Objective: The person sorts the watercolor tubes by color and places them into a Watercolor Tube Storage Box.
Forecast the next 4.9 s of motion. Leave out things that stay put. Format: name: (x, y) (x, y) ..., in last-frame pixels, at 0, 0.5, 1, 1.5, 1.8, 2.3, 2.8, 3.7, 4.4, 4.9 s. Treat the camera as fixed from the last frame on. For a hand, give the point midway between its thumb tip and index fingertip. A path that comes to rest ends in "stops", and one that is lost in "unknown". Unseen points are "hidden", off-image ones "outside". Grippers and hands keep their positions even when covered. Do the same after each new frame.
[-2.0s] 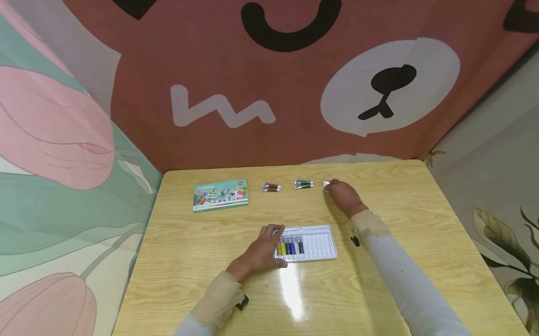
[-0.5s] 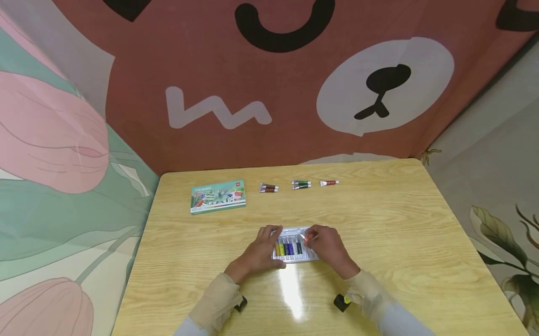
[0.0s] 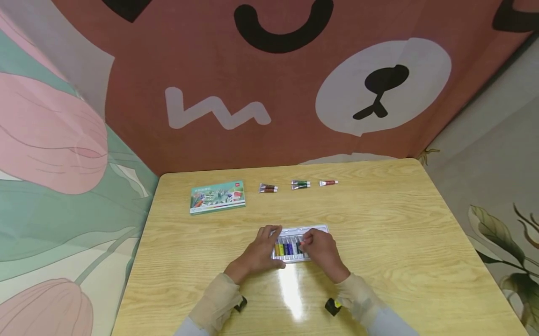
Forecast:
red watercolor tube: (328, 183) (328, 183) (328, 183) (328, 183) (328, 183) (328, 183) (325, 182) (326, 184) (316, 216) (312, 242)
right hand: (304, 245) (303, 245) (305, 249) (304, 247) (304, 247) (323, 193) (328, 186) (328, 188) (320, 217) (314, 246)

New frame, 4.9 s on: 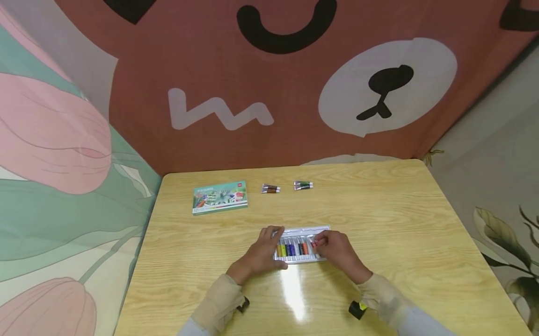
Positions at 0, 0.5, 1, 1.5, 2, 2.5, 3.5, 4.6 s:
right hand: (317, 247) (313, 246) (310, 248) (313, 252) (312, 249) (313, 249) (304, 191) (307, 196)

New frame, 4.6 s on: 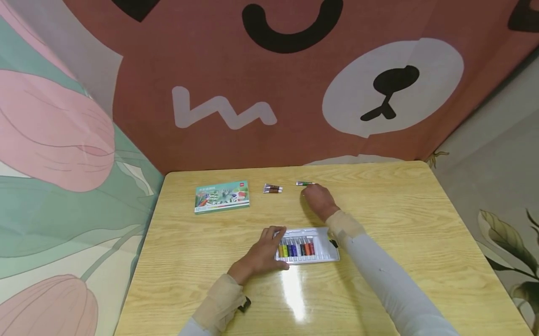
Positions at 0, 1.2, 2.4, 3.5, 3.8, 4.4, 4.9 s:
dark green watercolor tube: hidden (312, 223) (315, 245) stops
right hand: (310, 197) (312, 226) (318, 247) (319, 250) (319, 250) (314, 204) (307, 185)

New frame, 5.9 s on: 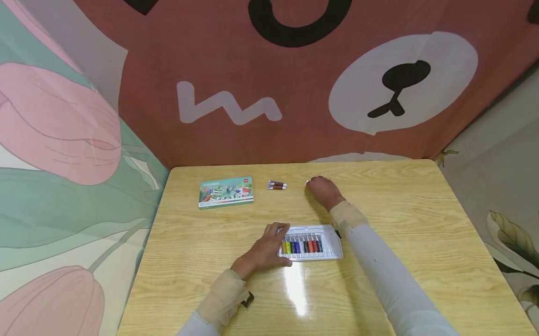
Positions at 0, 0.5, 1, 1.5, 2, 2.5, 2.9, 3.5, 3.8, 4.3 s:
light green watercolor tube: (308, 181) (311, 186) (313, 192) (319, 208) (323, 227) (324, 242) (325, 242) (323, 244) (323, 244) hidden
right hand: (314, 188) (316, 190) (315, 192) (323, 210) (325, 232) (327, 247) (325, 246) (326, 247) (329, 249) (326, 242)

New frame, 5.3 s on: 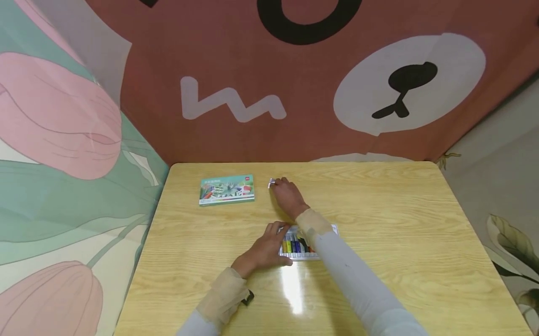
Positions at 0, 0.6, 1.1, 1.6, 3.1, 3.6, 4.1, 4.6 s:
reddish-brown watercolor tube: (272, 186) (273, 194) (275, 197) (289, 199) (329, 242) stops
right hand: (277, 189) (277, 197) (279, 199) (290, 200) (330, 243) stops

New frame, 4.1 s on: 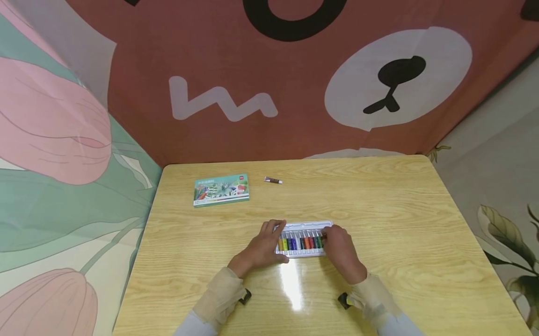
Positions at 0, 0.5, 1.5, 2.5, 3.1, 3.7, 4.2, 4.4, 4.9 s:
dark brown watercolor tube: (274, 180) (274, 180) (274, 180) hidden (276, 185) (294, 194) (325, 226) (327, 234) hidden
right hand: (326, 239) (326, 239) (292, 194) (276, 185) (281, 187) (298, 196) (326, 228) (328, 238) (332, 240)

